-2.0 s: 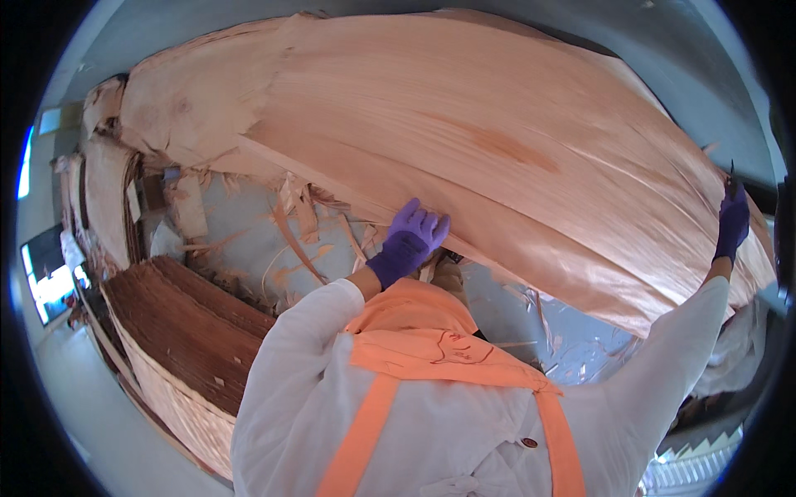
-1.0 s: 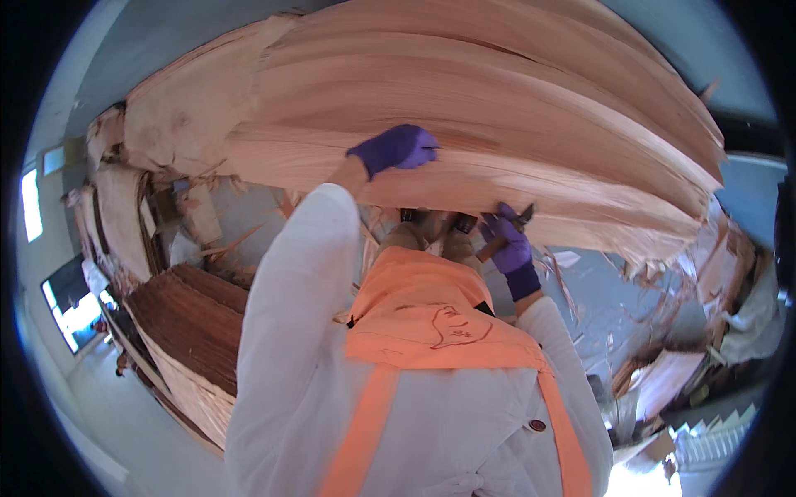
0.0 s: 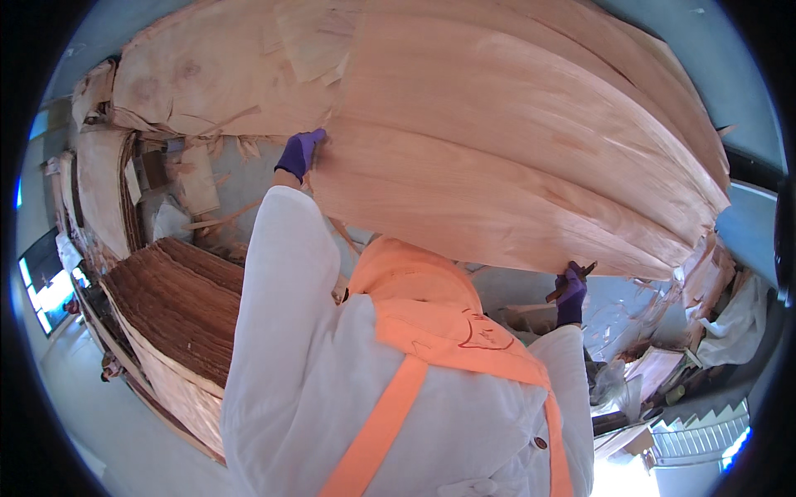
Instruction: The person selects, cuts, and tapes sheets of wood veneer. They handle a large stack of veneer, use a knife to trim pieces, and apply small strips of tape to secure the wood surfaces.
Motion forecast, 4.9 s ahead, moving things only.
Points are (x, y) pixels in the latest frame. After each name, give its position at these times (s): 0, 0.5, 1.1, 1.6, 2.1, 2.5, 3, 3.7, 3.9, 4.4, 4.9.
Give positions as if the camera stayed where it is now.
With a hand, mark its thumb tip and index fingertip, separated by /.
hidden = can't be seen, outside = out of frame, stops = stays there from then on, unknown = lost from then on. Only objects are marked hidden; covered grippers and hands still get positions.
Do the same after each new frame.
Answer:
wooden-handled knife: (571, 282) (492, 250) (344, 223) (365, 211) (440, 324) outside outside outside outside (405, 494) (380, 488)
large veneer sheet: (510, 180) (518, 161) (485, 165) (482, 167) (497, 132) (556, 143) (682, 274) stops
long tapered veneer strip: hidden hidden hidden hidden (436, 253) (530, 395) (547, 432) (537, 486) (530, 475) (507, 492) (440, 495)
left hand: (324, 141)/(324, 144) (322, 144)/(326, 146) (332, 193)/(339, 193) (344, 198)/(339, 204) (335, 121)/(339, 126) (321, 46)/(330, 50) (489, 160)/(486, 167) (668, 401)/(663, 403) (688, 399)/(680, 403) (653, 470)/(650, 467) outside
right hand: (570, 270)/(574, 261) (479, 250)/(474, 246) (338, 198)/(342, 204) (345, 204)/(361, 201) (426, 318)/(442, 315) outside outside outside (405, 495)/outside (407, 490)/(414, 494) (388, 484)/(388, 482)

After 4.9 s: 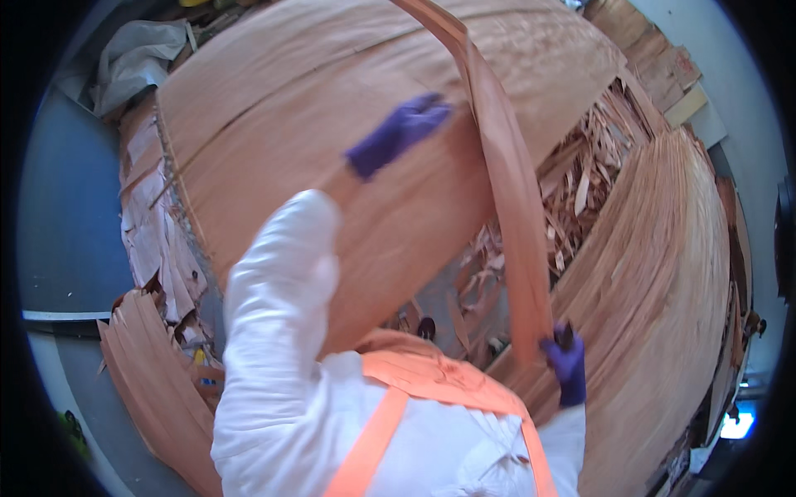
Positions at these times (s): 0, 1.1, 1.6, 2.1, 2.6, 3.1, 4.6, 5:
wooden-handled knife: (565, 338) (407, 109) (411, 65) (423, 148) (422, 145) (431, 148) (268, 254) (256, 289)
long tapered veneer strip: (510, 174) (320, 177) (293, 129) (354, 155) (324, 155) (331, 160) (347, 164) (347, 164)
left hand: (443, 116)/(445, 108) (295, 298)/(285, 282) (211, 235)/(208, 215) (257, 265)/(231, 251) (290, 255)/(280, 241) (294, 259)/(285, 246) (244, 292)/(241, 280) (243, 298)/(242, 279)
right hand: (543, 343)/(546, 333) (383, 98)/(379, 102) (399, 53)/(405, 62) (407, 132)/(410, 137) (407, 131)/(411, 135) (413, 136)/(417, 140) (278, 257)/(271, 247) (264, 287)/(260, 280)

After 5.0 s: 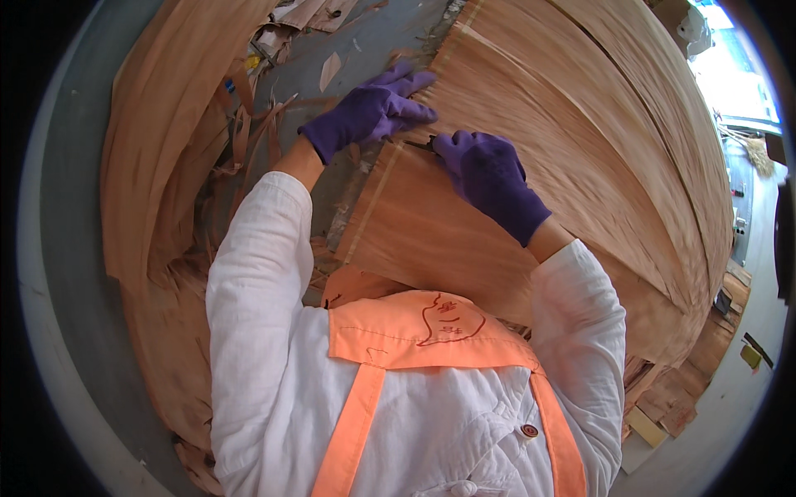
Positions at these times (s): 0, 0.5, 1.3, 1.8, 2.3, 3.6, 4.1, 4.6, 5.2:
wooden-handled knife: (435, 147) (418, 135) (540, 166) (602, 176) (552, 80) (470, 45) (514, 79) (560, 134) (590, 205)
left hand: (403, 122)/(433, 116) (409, 126)/(435, 115) (487, 95)/(486, 78) (486, 96)/(488, 73) (488, 98)/(493, 79) (485, 104)/(492, 87) stops
right hand: (445, 158)/(451, 149) (440, 150)/(442, 143) (554, 176)/(550, 168) (602, 179)/(602, 173) (552, 96)/(555, 83) (482, 61)/(482, 49) (523, 95)/(527, 87) (568, 155)/(571, 146) (591, 216)/(598, 208)

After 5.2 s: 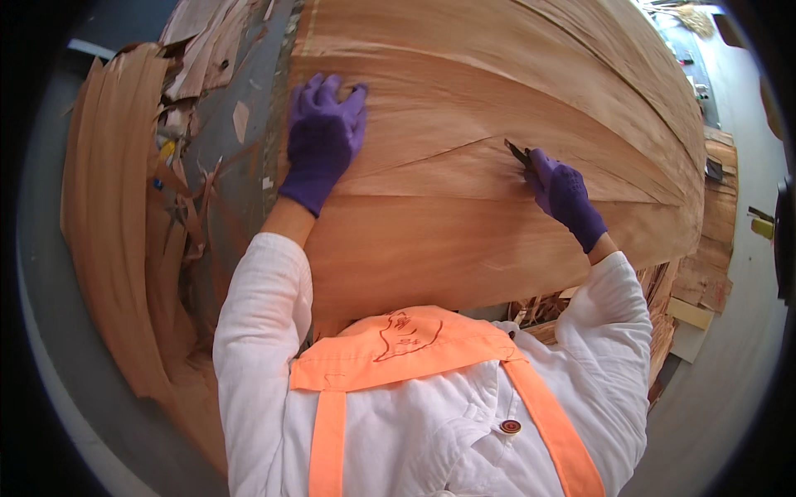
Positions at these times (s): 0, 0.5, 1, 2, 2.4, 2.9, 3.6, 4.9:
wooden-handled knife: (525, 159) (577, 105) (525, 108) (379, 114) stops
long tapered veneer strip: (535, 143) (552, 152) (634, 176) stops
left hand: (359, 109)/(364, 88) (355, 110)/(359, 89) (352, 109)/(356, 88) (381, 89)/(374, 58) unknown
right hand: (533, 168)/(537, 157) (582, 119)/(585, 102) (523, 119)/(529, 94) (529, 199)/(535, 186) (583, 233)/(589, 223) (619, 233)/(632, 224) (722, 214)/(735, 204) (690, 275)/(677, 264)

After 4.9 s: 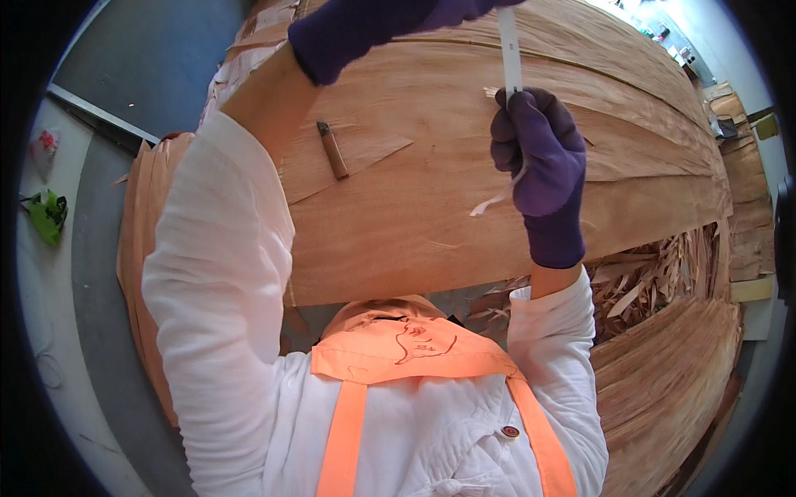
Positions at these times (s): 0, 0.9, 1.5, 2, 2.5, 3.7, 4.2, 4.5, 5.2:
long white tape strip: (514, 93) (412, 163) (430, 172) (376, 183) (405, 190) (306, 224) (297, 149) (290, 125) (292, 127)
small white tape piece: hidden hidden hidden hidden hidden (300, 219) (289, 206) stops
left hand: outside (387, 152)/(394, 143) (391, 159)/(408, 149) (341, 165)/(350, 147) (363, 185)/(371, 172) (300, 235)/(299, 209) (288, 160)/(291, 142) (291, 151)/(293, 138) (292, 153)/(300, 132)
right hand: (516, 105)/(497, 107) (416, 153)/(411, 158) (441, 174)/(441, 182) (385, 173)/(380, 182) (421, 196)/(421, 201) (321, 230)/(325, 236) (304, 141)/(311, 151) (301, 126)/(300, 133) (307, 146)/(310, 142)

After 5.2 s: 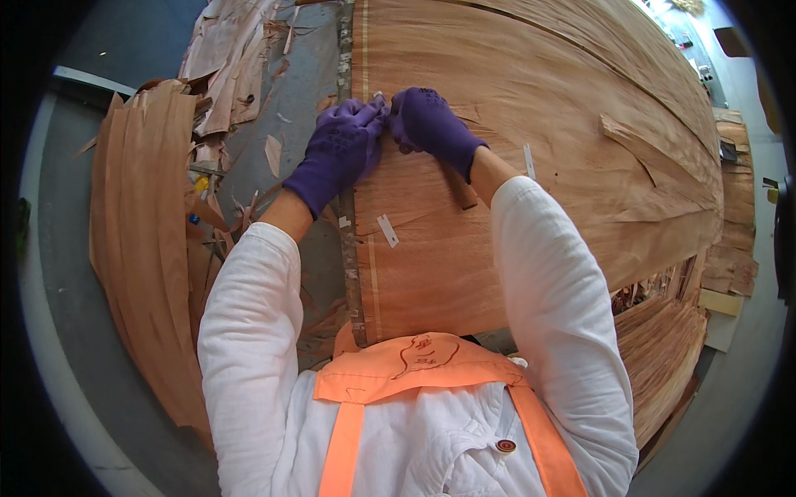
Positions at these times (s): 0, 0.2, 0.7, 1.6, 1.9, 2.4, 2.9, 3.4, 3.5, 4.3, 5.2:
wooden-handled knife: (459, 184) (459, 184) (459, 184) (608, 196) (654, 237) (671, 218) (621, 193) (621, 211) (628, 207) (562, 190) (517, 176)
long tapered veneer strip: (659, 180) (659, 180) (659, 180) (659, 180) (659, 180) (657, 176) (602, 151) (599, 168) stops
left hand: (372, 136)/(386, 108) (374, 136)/(388, 108) (372, 136)/(386, 108) (451, 151)/(449, 123) (609, 227)/(618, 199) (640, 171)/(640, 173) (481, 149)/(490, 141) (527, 207)/(535, 189) (527, 208)/(533, 189) (523, 208)/(523, 185) (521, 208)/(518, 183)
right hand: (394, 130)/(396, 124) (430, 111)/(431, 107) (453, 110)/(467, 111) (611, 195)/(599, 190) (661, 222)/(657, 218) (676, 209)/(676, 197) (617, 184)/(615, 174) (617, 203)/(612, 197) (624, 206)/(614, 203) (559, 190)/(555, 185) (530, 187)/(530, 179)

